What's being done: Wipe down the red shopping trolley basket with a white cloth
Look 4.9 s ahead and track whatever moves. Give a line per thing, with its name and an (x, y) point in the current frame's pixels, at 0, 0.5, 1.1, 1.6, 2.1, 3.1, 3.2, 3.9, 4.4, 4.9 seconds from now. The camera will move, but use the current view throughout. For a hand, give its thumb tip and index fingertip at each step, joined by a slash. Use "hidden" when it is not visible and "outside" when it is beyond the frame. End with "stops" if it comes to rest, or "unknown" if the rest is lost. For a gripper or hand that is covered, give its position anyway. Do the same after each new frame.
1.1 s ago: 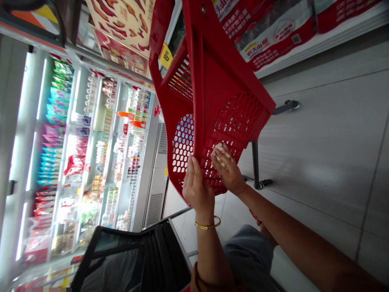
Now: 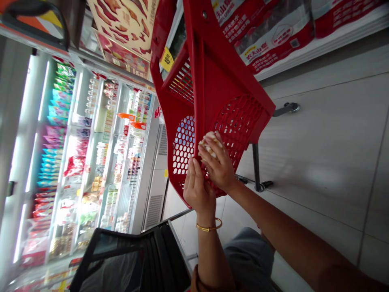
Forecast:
red shopping trolley: (207, 115) (206, 114) (206, 114) (207, 115) (207, 115) (207, 114) (207, 114) (202, 123) (194, 134) (185, 144)
white cloth: (210, 138) (219, 142) (240, 149) (223, 142) (208, 137) (241, 147) (242, 147) (196, 146) (192, 115) (190, 122)
left hand: (199, 176)/(195, 157) (199, 177)/(195, 157) (198, 177)/(195, 158) (199, 177)/(195, 159) (199, 178)/(195, 160) (200, 177)/(196, 159) (201, 177)/(196, 160) (197, 184)/(194, 167) (193, 192)/(190, 177) (199, 184)/(188, 171)
right hand: (203, 159)/(200, 146) (217, 157)/(213, 147) (234, 163)/(232, 153) (216, 162)/(216, 151) (207, 156)/(200, 144) (237, 162)/(235, 152) (237, 161)/(236, 151) (203, 164)/(188, 164) (200, 132)/(186, 132) (196, 138)/(184, 139)

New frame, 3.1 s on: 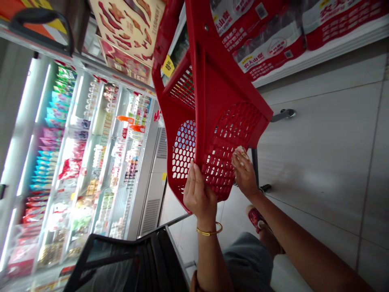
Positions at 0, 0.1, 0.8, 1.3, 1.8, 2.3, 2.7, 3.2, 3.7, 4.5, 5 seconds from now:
red shopping trolley: (207, 119) (207, 119) (202, 128) (194, 138) (186, 148) (183, 148) (182, 152) (179, 159) (174, 162) stops
white cloth: (239, 152) (241, 152) (196, 150) (193, 120) (190, 126) (189, 131) (191, 136) (189, 126) (184, 154) (184, 122) (175, 141)
left hand: (200, 181)/(196, 163) (200, 181)/(196, 163) (196, 187)/(194, 170) (192, 196)/(189, 181) (199, 188)/(188, 174) (204, 177)/(192, 158) (204, 178)/(193, 158) (197, 181)/(188, 162) (195, 184)/(188, 166) (192, 187)/(184, 171) (193, 187)/(185, 171)
right hand: (235, 166)/(233, 156) (236, 165)/(235, 155) (203, 168)/(188, 168) (200, 136)/(186, 136) (196, 142)/(184, 143) (193, 152)/(186, 151) (199, 150)/(189, 150) (197, 140)/(189, 142) (188, 167)/(183, 165) (191, 137)/(183, 138) (182, 154)/(175, 152)

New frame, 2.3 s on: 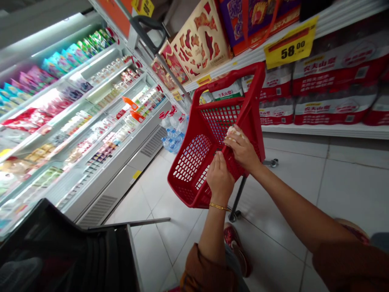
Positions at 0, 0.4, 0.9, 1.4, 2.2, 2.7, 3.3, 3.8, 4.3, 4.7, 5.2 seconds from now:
red shopping trolley: (218, 142) (214, 144) (209, 149) (204, 150) (205, 150) (204, 150) (204, 150) (205, 150) (206, 150) (206, 150) (212, 148)
white cloth: (232, 131) (228, 136) (230, 129) (217, 146) (232, 125) (222, 133) (220, 141) (230, 128) (224, 142) (220, 148) (225, 147)
left hand: (224, 169)/(222, 151) (223, 170)/(222, 152) (215, 171)/(217, 153) (214, 172)/(215, 156) (211, 174)/(211, 159) (212, 174)/(212, 159) (212, 174)/(212, 159) (212, 173)/(213, 159) (213, 173)/(215, 158) (211, 172)/(214, 157) (203, 178)/(212, 159)
right hand: (227, 147)/(220, 144) (229, 148)/(220, 145) (231, 140)/(221, 140) (216, 157)/(209, 155) (231, 136)/(221, 135) (221, 144)/(213, 142) (223, 150)/(213, 149) (226, 140)/(223, 125) (219, 153)/(219, 138) (216, 161)/(213, 147) (221, 157)/(218, 145)

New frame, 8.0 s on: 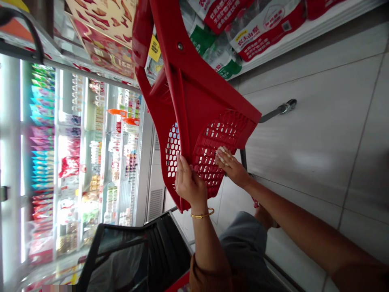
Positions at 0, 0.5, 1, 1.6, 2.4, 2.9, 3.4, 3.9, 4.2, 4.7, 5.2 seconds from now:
white cloth: (221, 152) (209, 147) (207, 147) (205, 130) (203, 155) (212, 130) (207, 150) (216, 143) (219, 131) (215, 151) (222, 150)
left hand: (190, 169)/(181, 154) (191, 168)/(182, 153) (191, 167)/(181, 154) (191, 167)/(182, 153) (196, 165)/(191, 148) (195, 165)/(194, 146) (195, 161)/(195, 148) stops
right hand: (222, 165)/(216, 158) (201, 163)/(198, 153) (203, 161)/(201, 151) (201, 146)/(197, 134) (206, 172)/(198, 163) (207, 147)/(205, 134) (208, 165)/(200, 156) (213, 159)/(212, 150) (214, 148)/(215, 135) (212, 165)/(211, 155) (220, 165)/(218, 156)

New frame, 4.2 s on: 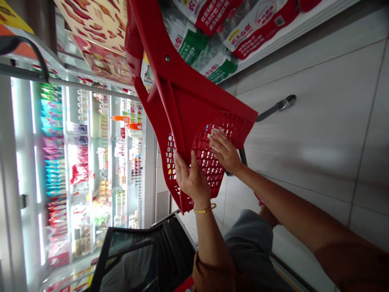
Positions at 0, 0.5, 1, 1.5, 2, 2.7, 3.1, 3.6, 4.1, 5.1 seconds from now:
white cloth: (216, 133) (214, 153) (220, 152) (227, 135) (218, 156) (201, 119) (201, 138) (196, 138) (169, 99) (188, 132)
left hand: (195, 163)/(194, 150) (195, 163)/(193, 150) (195, 162)/(194, 149) (196, 160)/(189, 147) (198, 160)/(189, 147) (197, 161)/(187, 147) (194, 161)/(182, 148) (188, 150)/(173, 136) (187, 154)/(175, 140) (181, 163)/(174, 145)
right hand: (212, 149)/(211, 137) (212, 166)/(209, 157) (220, 166)/(216, 158) (224, 150)/(222, 138) (219, 169)/(213, 161) (199, 132)/(199, 113) (201, 157)/(195, 144) (200, 157)/(190, 147) (170, 124)/(153, 101) (193, 153)/(181, 140)

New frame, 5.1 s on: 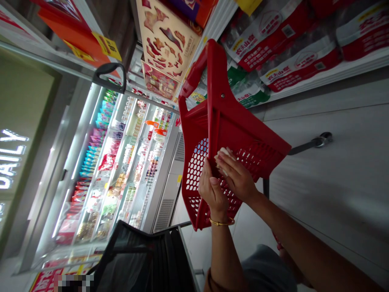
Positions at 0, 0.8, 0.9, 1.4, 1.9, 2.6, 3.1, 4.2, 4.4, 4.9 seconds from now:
white cloth: (224, 152) (223, 156) (223, 161) (249, 143) (244, 147) (224, 170) (239, 159) (239, 171) (249, 165) (247, 156)
left hand: (211, 178)/(206, 160) (211, 177)/(206, 160) (211, 178)/(206, 160) (216, 174)/(208, 159) (217, 172)/(208, 159) (220, 173)/(207, 158) (229, 158)/(211, 141) (227, 166)/(219, 148) (227, 167)/(220, 152) (229, 169)/(231, 153)
right hand: (222, 171)/(219, 158) (219, 173)/(218, 159) (219, 180)/(217, 166) (245, 153)/(251, 136) (235, 162)/(237, 146) (219, 189)/(221, 174) (237, 177)/(238, 162) (236, 187)/(233, 175) (242, 180)/(243, 168) (241, 170)/(237, 159)

